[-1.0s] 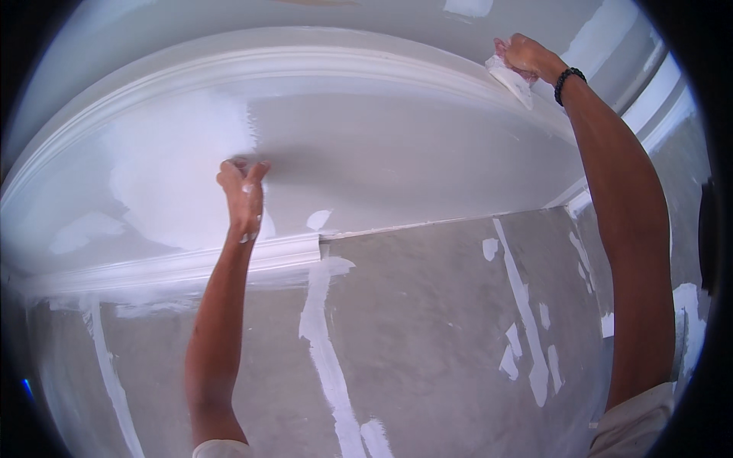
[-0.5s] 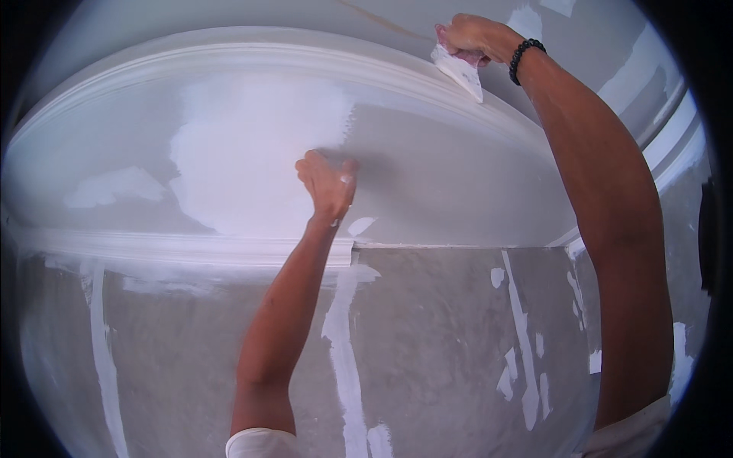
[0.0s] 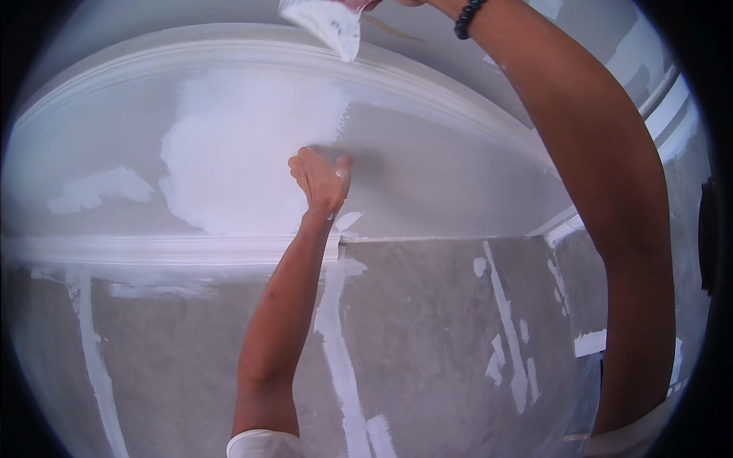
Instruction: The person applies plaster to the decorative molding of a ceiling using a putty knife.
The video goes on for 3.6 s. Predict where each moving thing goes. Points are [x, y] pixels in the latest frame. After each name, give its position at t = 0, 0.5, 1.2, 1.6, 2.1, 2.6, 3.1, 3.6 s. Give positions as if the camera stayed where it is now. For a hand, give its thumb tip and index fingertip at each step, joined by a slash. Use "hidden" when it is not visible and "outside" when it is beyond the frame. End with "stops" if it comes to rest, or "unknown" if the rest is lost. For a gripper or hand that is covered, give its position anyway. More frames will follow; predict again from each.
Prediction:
putty knife with red handle: [330, 19] [504, 80] [325, 25] [258, 9] [477, 66] [319, 27] [559, 130] [548, 279]
left hand: [346, 162]/[316, 157] [341, 163]/[312, 157] [343, 165]/[315, 160] [352, 165]/[322, 159] [346, 170]/[320, 158] [350, 164]/[322, 157] [325, 255]/[310, 232] [313, 334]/[297, 314]
right hand: outside [497, 44]/[507, 64] outside/[328, 1] outside [457, 21]/[474, 47] [342, 2]/[369, 8] [577, 115]/[569, 113] [561, 274]/[560, 270]

